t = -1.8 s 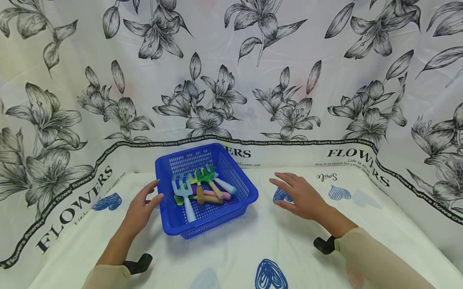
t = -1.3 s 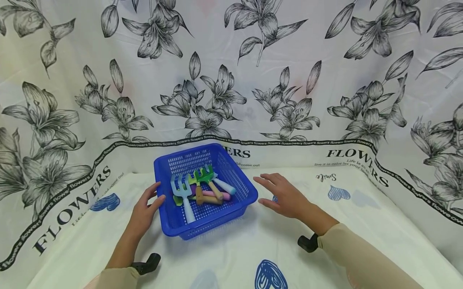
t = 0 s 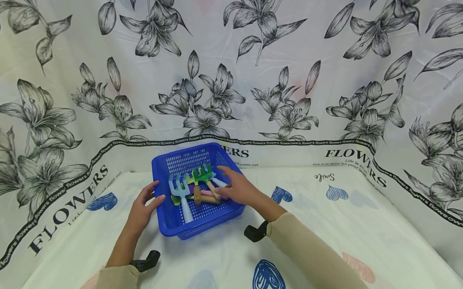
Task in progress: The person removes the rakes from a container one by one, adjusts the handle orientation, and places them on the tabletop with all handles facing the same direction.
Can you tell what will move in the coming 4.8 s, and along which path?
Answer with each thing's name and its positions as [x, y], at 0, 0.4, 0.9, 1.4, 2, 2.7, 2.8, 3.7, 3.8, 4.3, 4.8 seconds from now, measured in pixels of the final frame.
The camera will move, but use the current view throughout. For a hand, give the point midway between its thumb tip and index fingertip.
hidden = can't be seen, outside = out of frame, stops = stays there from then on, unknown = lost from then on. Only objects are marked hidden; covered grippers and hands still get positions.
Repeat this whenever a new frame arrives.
right hand: [210, 179] [202, 184] [200, 190] [200, 195] [202, 191] [207, 184] [208, 186] [201, 201] [201, 201] [201, 200] [207, 179]

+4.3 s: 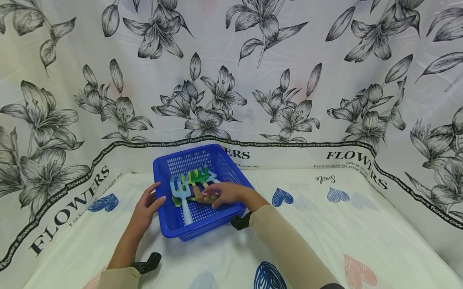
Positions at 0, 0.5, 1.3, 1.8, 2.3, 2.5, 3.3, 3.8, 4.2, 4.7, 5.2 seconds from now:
dark green rake with pale wooden handle: [205, 183] [210, 179] [221, 176] [232, 162] [248, 162] [255, 166] [261, 182] [260, 181] stops
right hand: [202, 202] [209, 181] [228, 170] [243, 162] [256, 164] [261, 168] [261, 190] [259, 194] stops

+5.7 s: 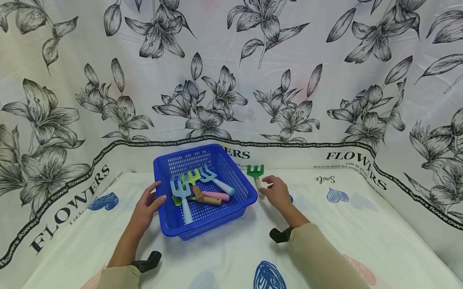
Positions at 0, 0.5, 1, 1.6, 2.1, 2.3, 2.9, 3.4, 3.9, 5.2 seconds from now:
right hand: [257, 186] [246, 175] [229, 174] [215, 181] [209, 192] [208, 195] [207, 203] [207, 196] [212, 192] [208, 193]

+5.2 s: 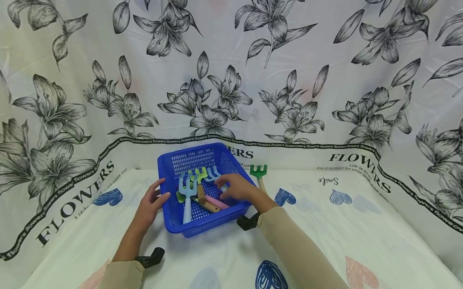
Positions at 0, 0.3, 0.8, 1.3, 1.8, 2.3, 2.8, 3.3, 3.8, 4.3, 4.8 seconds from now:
light blue rake with teal-tipped handle: [220, 181] [222, 180] [224, 176] [225, 166] [234, 155] [250, 152] [271, 164] [283, 172] [289, 178] [287, 179] [284, 180]
right hand: [212, 192] [214, 185] [220, 177] [227, 168] [240, 161] [258, 160] [275, 171] [288, 179] [290, 185] [289, 192] [284, 199]

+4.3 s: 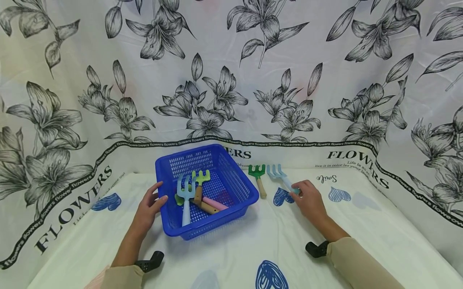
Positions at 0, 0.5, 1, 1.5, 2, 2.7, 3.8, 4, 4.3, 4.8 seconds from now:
right hand: [287, 192] [283, 198] [281, 200] [281, 200] [280, 197] [260, 184] [217, 185] [214, 186] [207, 187] [191, 195]

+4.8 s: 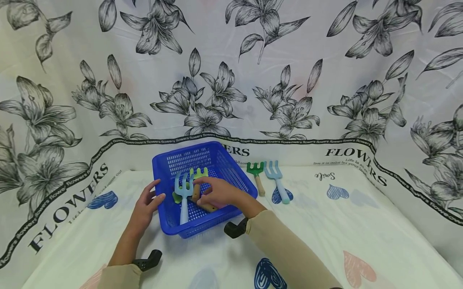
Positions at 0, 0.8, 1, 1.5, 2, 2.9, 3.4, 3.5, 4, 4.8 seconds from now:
lime green rake with brown wooden handle: [198, 184] [195, 184] [195, 184] [195, 184] [203, 180] [216, 182] [222, 178] [224, 177] [236, 164] [271, 165]
right hand: [189, 194] [185, 203] [187, 203] [187, 200] [199, 183] [216, 179] [229, 173] [232, 172] [251, 166] [280, 173]

